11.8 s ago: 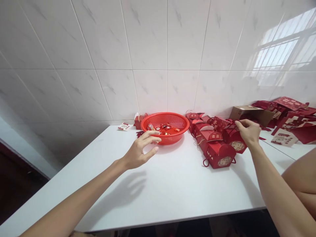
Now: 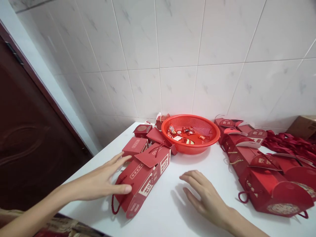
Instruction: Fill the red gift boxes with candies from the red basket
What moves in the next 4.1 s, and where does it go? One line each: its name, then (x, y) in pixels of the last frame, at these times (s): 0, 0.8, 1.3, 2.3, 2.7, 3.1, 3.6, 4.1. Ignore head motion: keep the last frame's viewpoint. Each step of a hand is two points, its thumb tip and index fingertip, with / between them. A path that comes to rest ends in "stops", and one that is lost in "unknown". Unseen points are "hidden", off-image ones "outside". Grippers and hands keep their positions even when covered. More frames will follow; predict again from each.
open red gift box with white interior: (154, 161) (147, 160) (178, 177) (185, 180) stops
red gift box with rope handles: (136, 186) hidden hidden (138, 152) stops
right hand: (186, 186)/(178, 180) (155, 151)/(156, 157) (188, 148)/(195, 160) (208, 159)/(211, 173) (207, 161)/(210, 176) (209, 157)/(206, 148) (204, 157)/(201, 155) (203, 158)/(199, 156)

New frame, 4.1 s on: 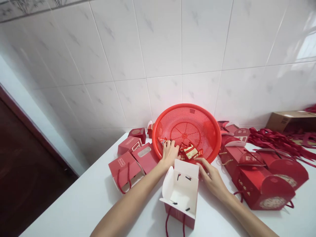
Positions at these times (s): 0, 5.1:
red plastic basket: (186, 134) (179, 126)
left hand: (179, 155)/(178, 149) (185, 141)/(177, 136)

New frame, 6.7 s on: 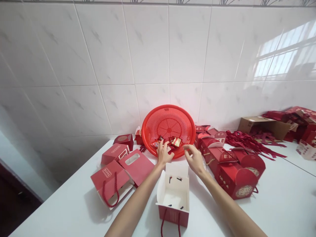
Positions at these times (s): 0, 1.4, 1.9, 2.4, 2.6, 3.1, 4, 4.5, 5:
left hand: (171, 153)/(169, 143) (164, 147)/(167, 145) (159, 141)/(160, 137) (161, 136)/(162, 134) (180, 153)/(182, 151) (170, 147)/(173, 146) (164, 147)/(169, 144) (167, 139)/(167, 136) (185, 156)/(186, 153)
right hand: (185, 151)/(181, 149) (182, 164)/(179, 162) (181, 163)/(178, 162) (181, 158)/(180, 160) (183, 154)/(180, 158) (182, 157)/(181, 159) (181, 159)/(182, 157) (183, 160)/(181, 156) (235, 137)/(237, 139)

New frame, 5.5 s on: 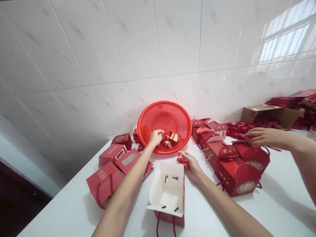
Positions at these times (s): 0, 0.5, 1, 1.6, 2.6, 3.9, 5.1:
red plastic basket: (164, 127) (164, 127) (164, 127) (164, 127) (164, 127) (164, 127) (175, 147)
handful of wrapped candies: (183, 160) (182, 160) (181, 159) (180, 158) (165, 148) (169, 178) (166, 204)
left hand: (160, 134)/(165, 132) (159, 140)/(165, 137) (160, 137)/(162, 138) (171, 137)/(170, 140) (159, 139)/(158, 140) unknown

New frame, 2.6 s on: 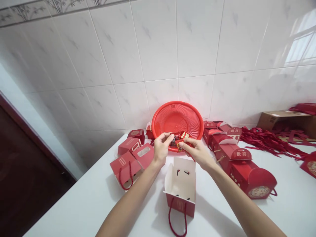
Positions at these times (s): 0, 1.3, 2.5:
red plastic basket: (177, 125) (177, 125) (189, 144)
handful of wrapped candies: (180, 143) (183, 169) (180, 191)
right hand: (178, 142)/(182, 149) (182, 167)/(187, 173) (192, 142)/(188, 145)

